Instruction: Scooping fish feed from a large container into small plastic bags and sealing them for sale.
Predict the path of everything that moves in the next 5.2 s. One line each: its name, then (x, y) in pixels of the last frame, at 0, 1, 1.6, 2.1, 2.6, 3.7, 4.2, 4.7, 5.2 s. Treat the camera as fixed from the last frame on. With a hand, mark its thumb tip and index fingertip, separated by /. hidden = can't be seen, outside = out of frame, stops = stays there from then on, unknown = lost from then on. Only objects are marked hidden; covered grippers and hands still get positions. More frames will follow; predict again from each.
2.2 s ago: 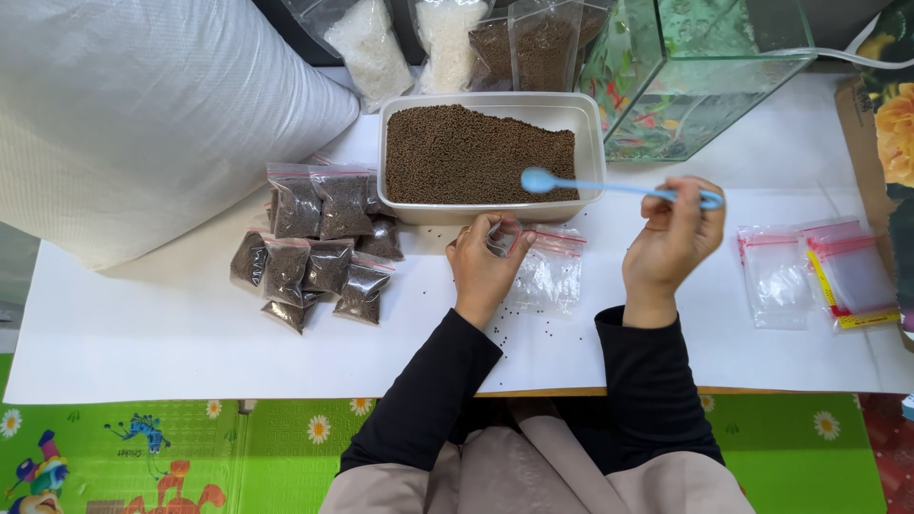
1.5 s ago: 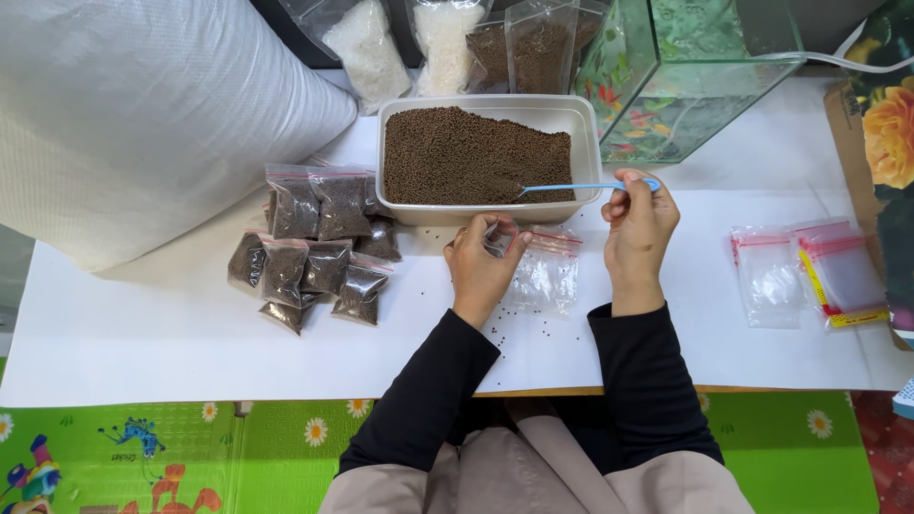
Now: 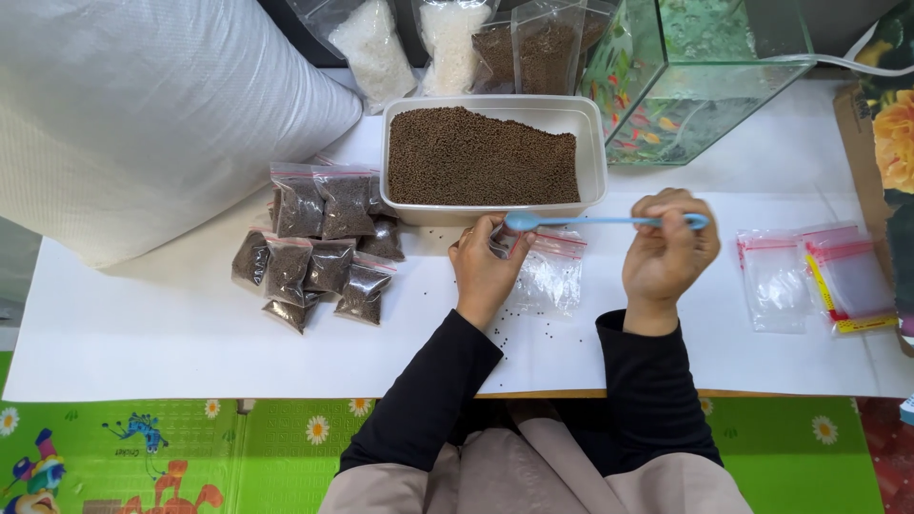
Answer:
blue plastic spoon: (603, 220) (586, 180) (607, 189) (586, 214) (617, 197) (600, 182) (589, 211) (613, 198) (571, 184)
right hand: (670, 209)/(654, 217) (642, 173)/(633, 173) (673, 174)/(662, 176) (644, 186)/(635, 189) (701, 184)/(677, 185) (666, 172)/(654, 175) (654, 185)/(641, 192) (700, 185)/(673, 190) (617, 172)/(597, 180)

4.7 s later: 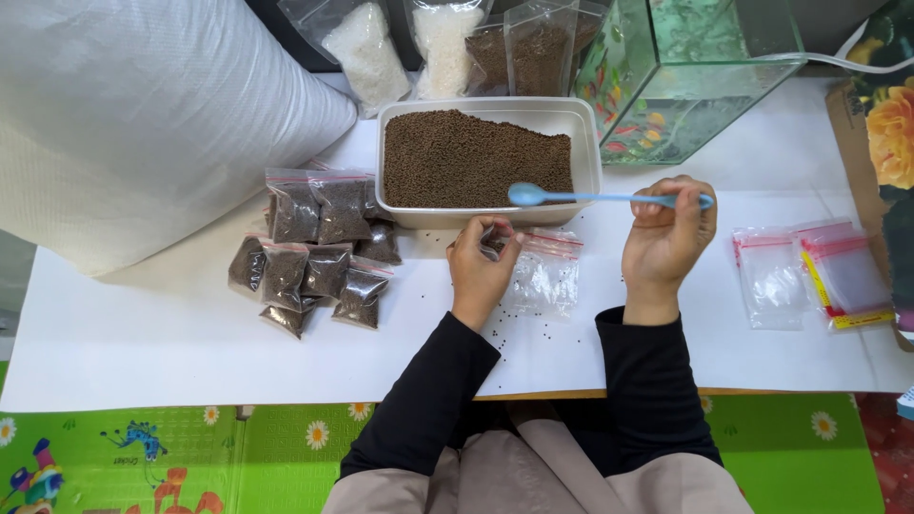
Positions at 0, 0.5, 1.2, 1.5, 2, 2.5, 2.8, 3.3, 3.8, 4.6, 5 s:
blue plastic spoon: (608, 198) (567, 186) (571, 187) (573, 189) (596, 197) (604, 204) (556, 194) (573, 192) (590, 188) (568, 231) (600, 181)
right hand: (695, 185)/(668, 189) (612, 173)/(592, 181) (631, 173)/(614, 177) (635, 172)/(618, 177) (667, 175)/(647, 184) (693, 202)/(665, 214) (593, 180)/(577, 191) (631, 176)/(616, 185) (654, 172)/(637, 183) (617, 206)/(599, 229) (667, 177)/(642, 190)

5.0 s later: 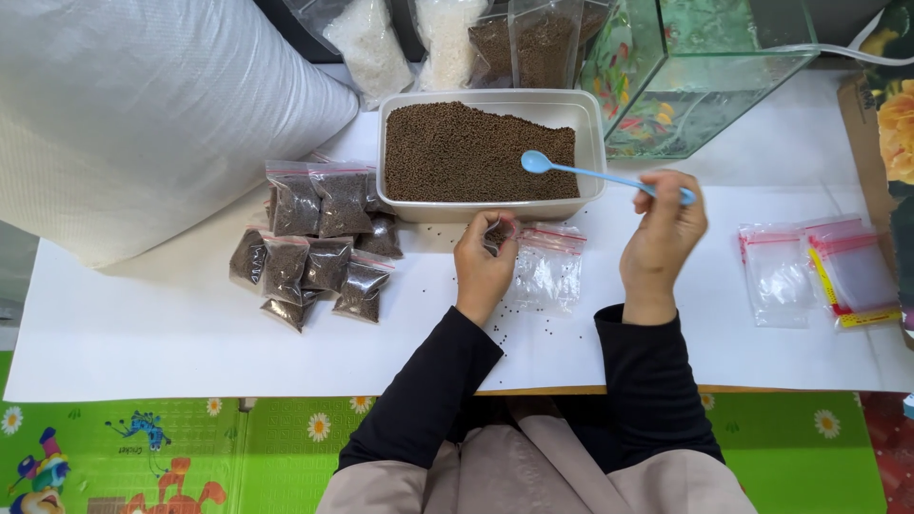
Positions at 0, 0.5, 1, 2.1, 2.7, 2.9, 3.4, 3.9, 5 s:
blue plastic spoon: (604, 176) (569, 193) (592, 181) (589, 221) (566, 196) (572, 190) (597, 182) (595, 204) (581, 181)
small zip bag of fish feed: (497, 237) (491, 239) (495, 238) (496, 237) (496, 238) (501, 237) (501, 238) (499, 239) (505, 258)
left hand: (511, 241)/(514, 222) (513, 238)/(502, 224) (525, 233)/(504, 225) (519, 238)/(503, 224) (520, 238)/(503, 230) (529, 245)/(505, 226) (528, 238)/(508, 228) (528, 238)/(506, 226) (513, 273)/(511, 232)
right hand: (673, 172)/(647, 185) (623, 170)/(604, 183) (661, 167)/(640, 177) (661, 202)/(629, 215) (612, 174)/(589, 189) (633, 171)/(612, 177) (670, 169)/(646, 178) (667, 177)/(644, 193) (617, 173)/(672, 139)

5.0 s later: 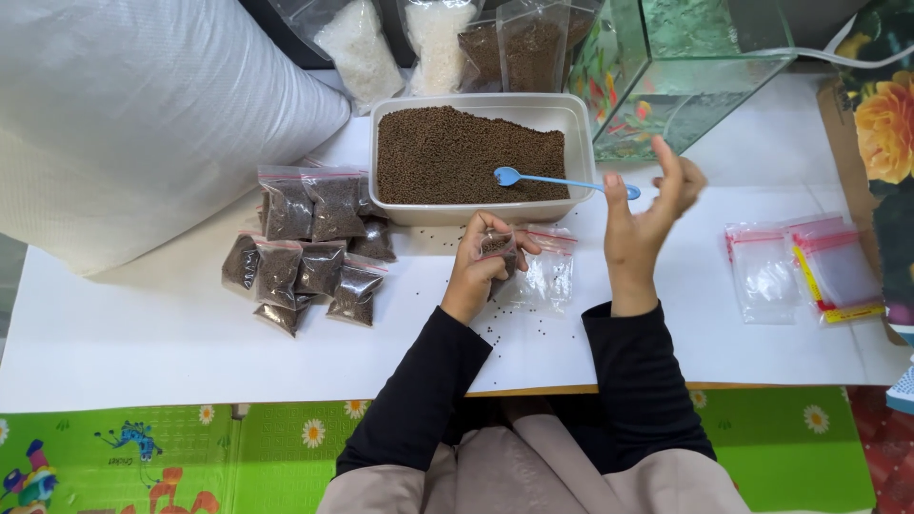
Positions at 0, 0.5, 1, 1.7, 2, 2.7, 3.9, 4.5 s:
small zip bag of fish feed: (498, 258) (501, 258) (514, 232) (517, 235) (522, 231) (517, 242) (523, 219) (252, 227)
left hand: (507, 273)/(504, 232) (510, 272)/(504, 239) (496, 224)/(499, 218) (512, 226)/(510, 222) (503, 225)/(501, 224) (516, 235)/(512, 232) (522, 239)/(497, 212) (275, 242)/(228, 260)
right hand: (607, 173)/(659, 139) (519, 245)/(516, 237) (550, 207)/(543, 208) (531, 218)/(533, 217) (542, 214)/(544, 213) (520, 232)/(521, 229) (554, 216)/(561, 205) (551, 249)/(550, 250)

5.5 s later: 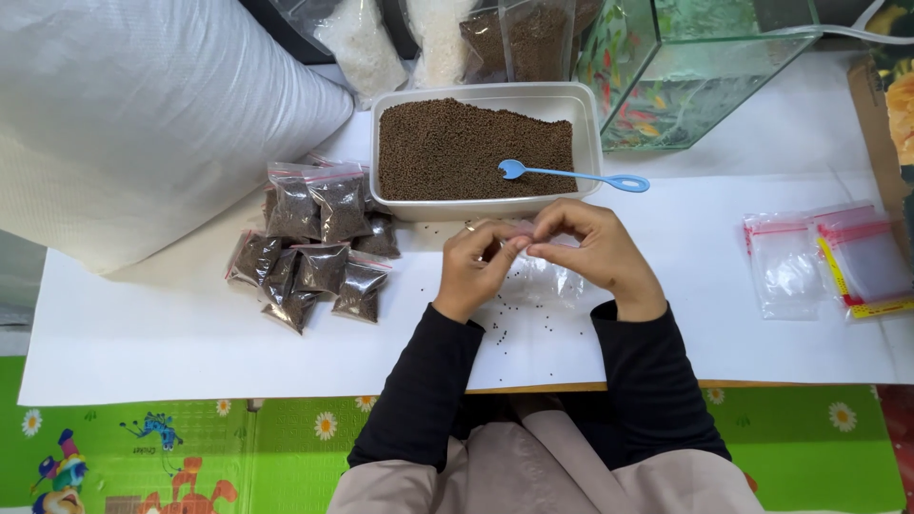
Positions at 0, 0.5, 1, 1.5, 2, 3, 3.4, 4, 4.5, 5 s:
small clear zip bag: (526, 251) (525, 249) (511, 235) (515, 234) (515, 236) (515, 230) (515, 232) (513, 239) (518, 241) (496, 236)
left hand: (531, 236)/(529, 234) (504, 229)/(492, 239) (527, 231)/(517, 236) (525, 234)/(522, 238) (512, 223)/(517, 231) (513, 232)/(513, 238) (503, 233)/(507, 238) (528, 244)/(510, 201) (526, 238)/(518, 223) (513, 228)/(497, 207)
right hand: (529, 252)/(534, 239) (536, 231)/(535, 226) (526, 246)/(530, 239) (526, 248)/(532, 247) (522, 241)/(524, 231) (519, 238)/(523, 234) (519, 239)/(522, 239) (535, 226)/(515, 220) (537, 226)/(523, 213) (591, 166)/(600, 153)

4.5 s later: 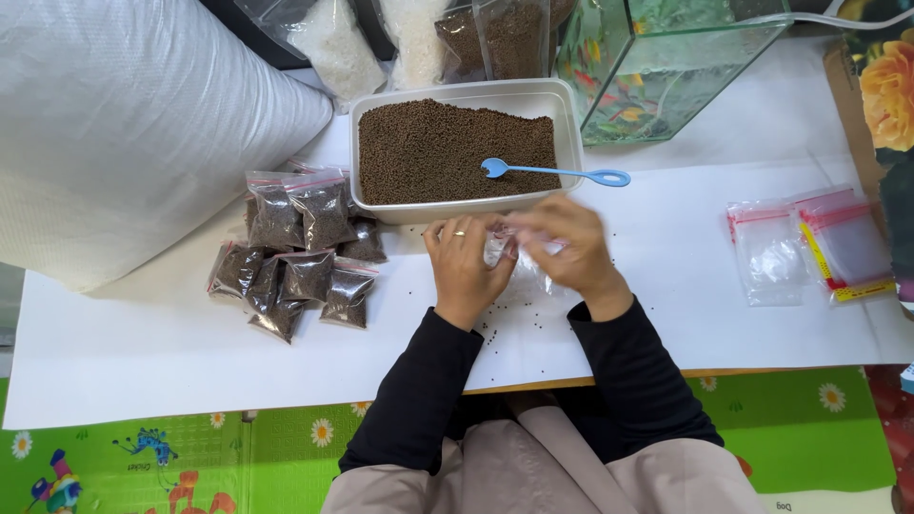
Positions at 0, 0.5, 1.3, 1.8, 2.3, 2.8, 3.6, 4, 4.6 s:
blue plastic spoon: (554, 171) (548, 166) (566, 170) (586, 176) (573, 204) (595, 157) (569, 169) (583, 176) (587, 199)
small clear zip bag: (500, 244) (478, 240) (485, 240) (491, 238) (487, 239) (483, 237) stops
left hand: (510, 240)/(500, 226) (496, 231)/(479, 211) (506, 238)/(486, 218) stops
right hand: (519, 228)/(504, 216) (570, 165)/(579, 151) (618, 156)/(605, 162) (647, 156)/(634, 167) (628, 171)/(616, 191) (623, 163)/(610, 169) (626, 153)/(611, 164) (650, 154)/(630, 169) (667, 183)/(635, 205)

